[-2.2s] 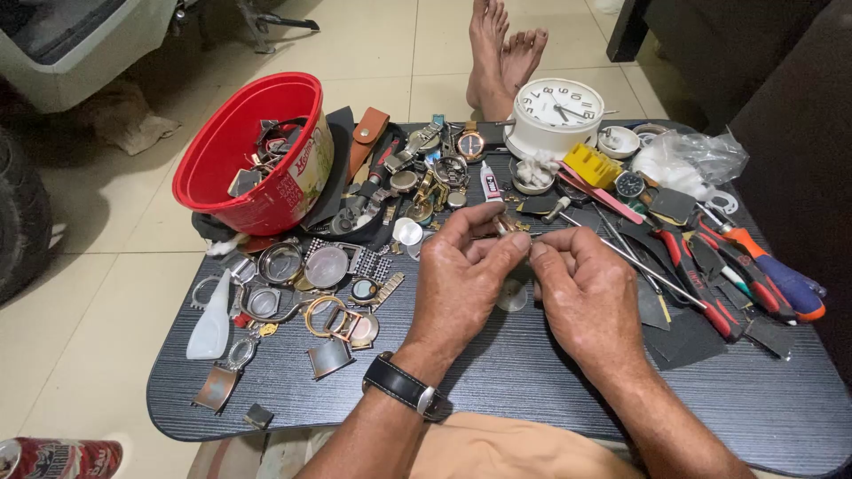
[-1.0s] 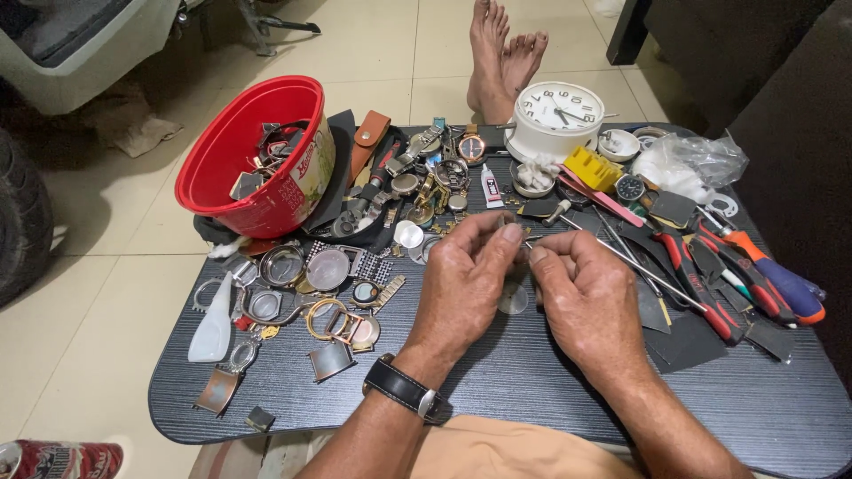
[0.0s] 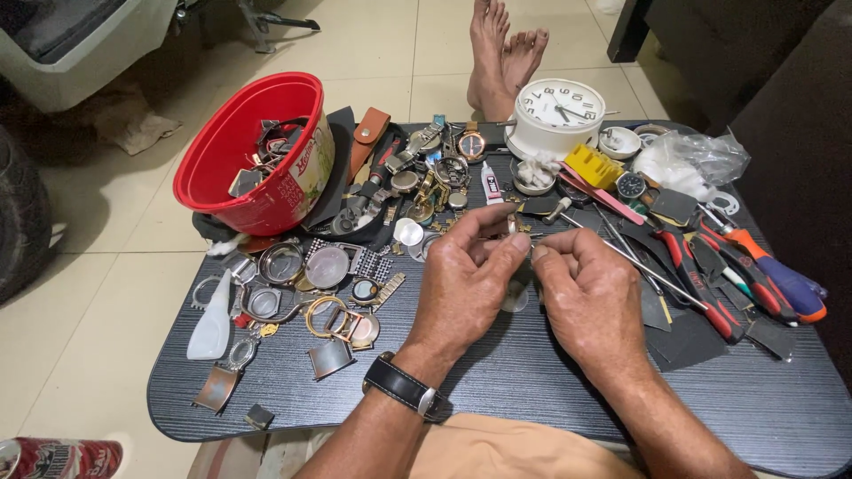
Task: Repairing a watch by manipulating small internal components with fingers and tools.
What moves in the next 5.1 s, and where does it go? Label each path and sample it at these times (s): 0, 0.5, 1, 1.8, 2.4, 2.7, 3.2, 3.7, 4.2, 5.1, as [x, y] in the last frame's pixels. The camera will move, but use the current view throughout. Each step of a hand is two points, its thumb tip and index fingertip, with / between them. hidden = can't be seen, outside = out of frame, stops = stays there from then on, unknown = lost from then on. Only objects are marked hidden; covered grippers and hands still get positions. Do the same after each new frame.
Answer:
left hand: [519, 238]/[510, 211] [516, 236]/[505, 214] [513, 235]/[503, 216] [506, 218]/[514, 221] [510, 223]/[519, 228] [511, 222]/[514, 224] [521, 232]/[515, 224] [516, 231]/[511, 218] [520, 236]/[513, 220] [522, 240]/[520, 222]

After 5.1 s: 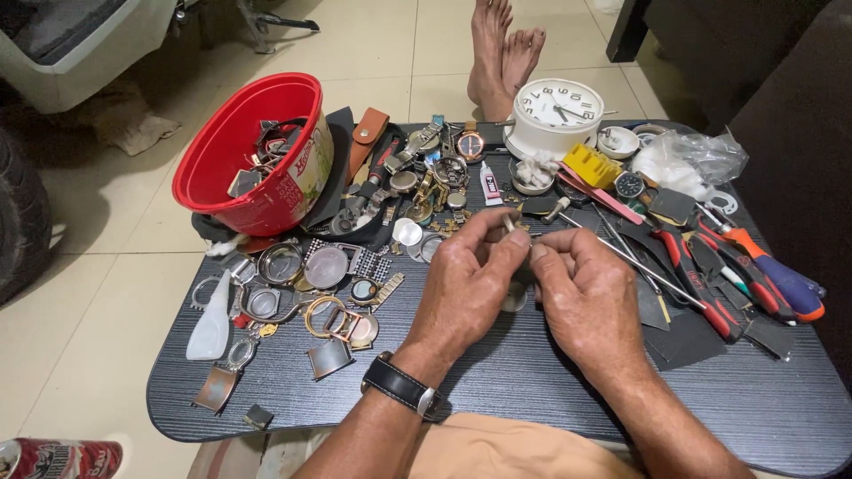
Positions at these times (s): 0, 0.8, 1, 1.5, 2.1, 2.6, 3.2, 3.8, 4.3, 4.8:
left hand: [520, 239]/[518, 221] [500, 226]/[511, 215] [514, 234]/[513, 219] [519, 233]/[516, 223] [509, 229]/[519, 224] [517, 235]/[526, 229] [519, 235]/[516, 221] [529, 238]/[511, 221] stops

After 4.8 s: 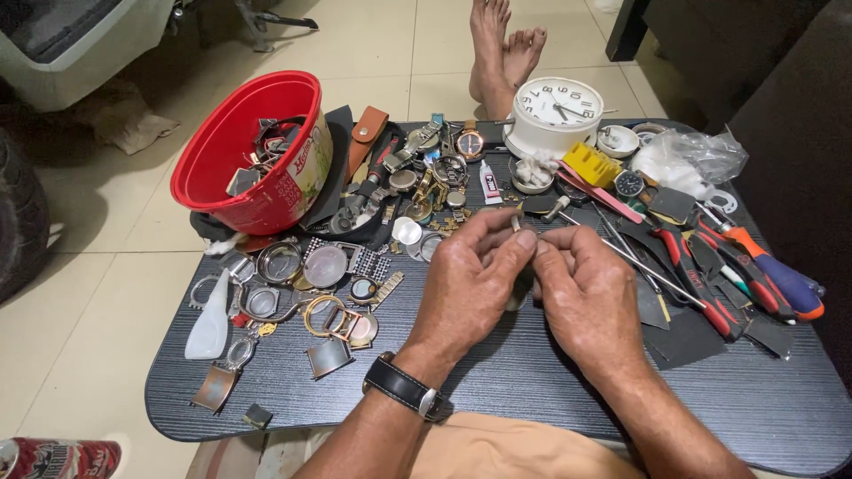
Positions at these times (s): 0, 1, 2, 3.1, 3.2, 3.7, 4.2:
left hand: [524, 237]/[518, 218] [510, 218]/[518, 230] [510, 214]/[520, 243] [513, 225]/[522, 229] [502, 217]/[519, 231] [498, 220]/[501, 215] [500, 217]/[515, 230]

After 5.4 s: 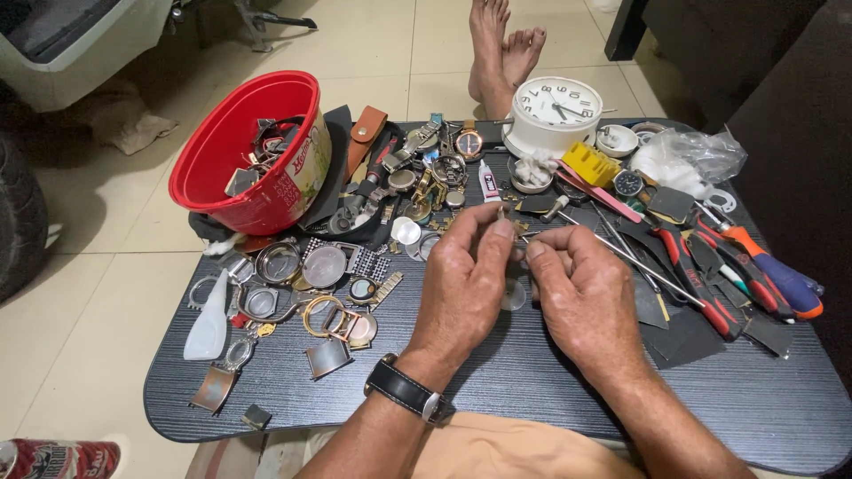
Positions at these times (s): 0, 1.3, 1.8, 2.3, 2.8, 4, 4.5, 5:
left hand: [495, 220]/[507, 212] [508, 233]/[506, 219] [508, 229]/[504, 216] [499, 227]/[503, 207] [512, 235]/[509, 210] [507, 231]/[501, 216] [512, 235]/[501, 216] [506, 230]/[503, 207]

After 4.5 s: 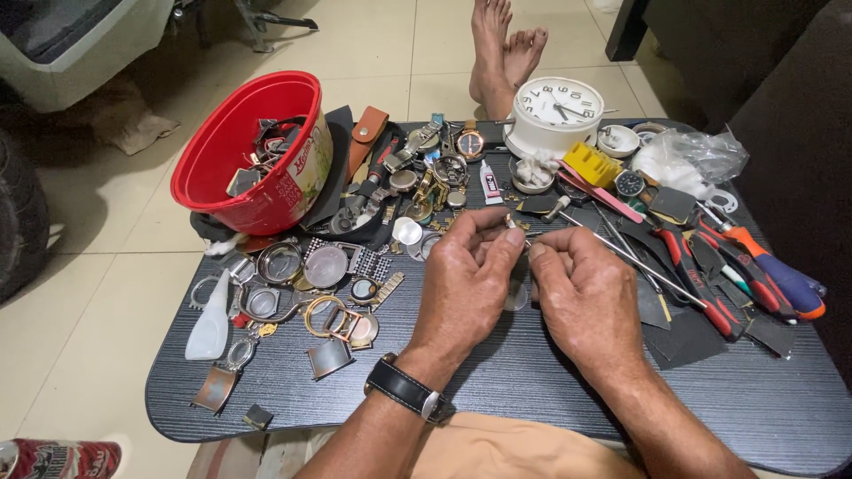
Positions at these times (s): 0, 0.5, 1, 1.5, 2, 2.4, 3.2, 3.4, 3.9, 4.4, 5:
left hand: [514, 235]/[503, 216] [508, 230]/[505, 207] [523, 247]/[507, 208] [534, 249]/[511, 207] [508, 225]/[509, 214] [516, 228]/[513, 218] [526, 240]/[510, 219] [525, 238]/[510, 219] [523, 237]/[508, 216] [531, 243]/[515, 224] [516, 238]/[508, 218]

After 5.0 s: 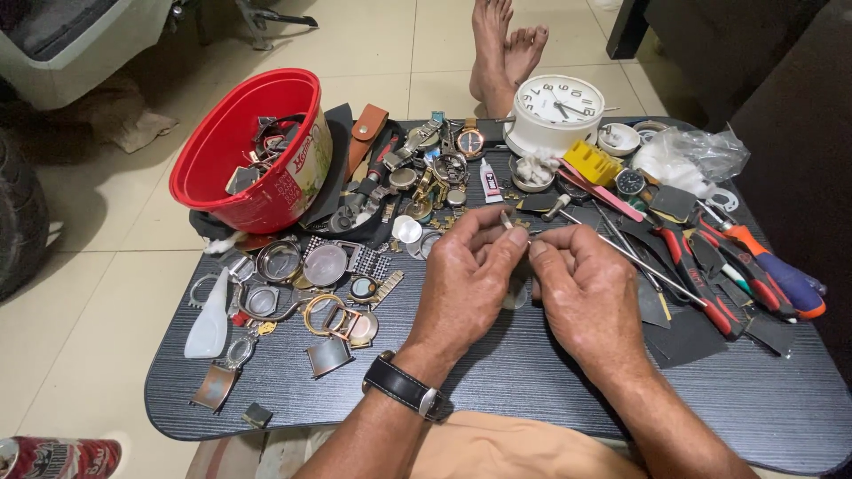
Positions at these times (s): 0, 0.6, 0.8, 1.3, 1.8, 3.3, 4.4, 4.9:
left hand: [516, 235]/[508, 215] [510, 226]/[511, 207] [514, 231]/[518, 216] [513, 227]/[516, 215] [502, 223]/[508, 215] [507, 244]/[498, 198] [509, 224]/[510, 209] [509, 227]/[506, 206]

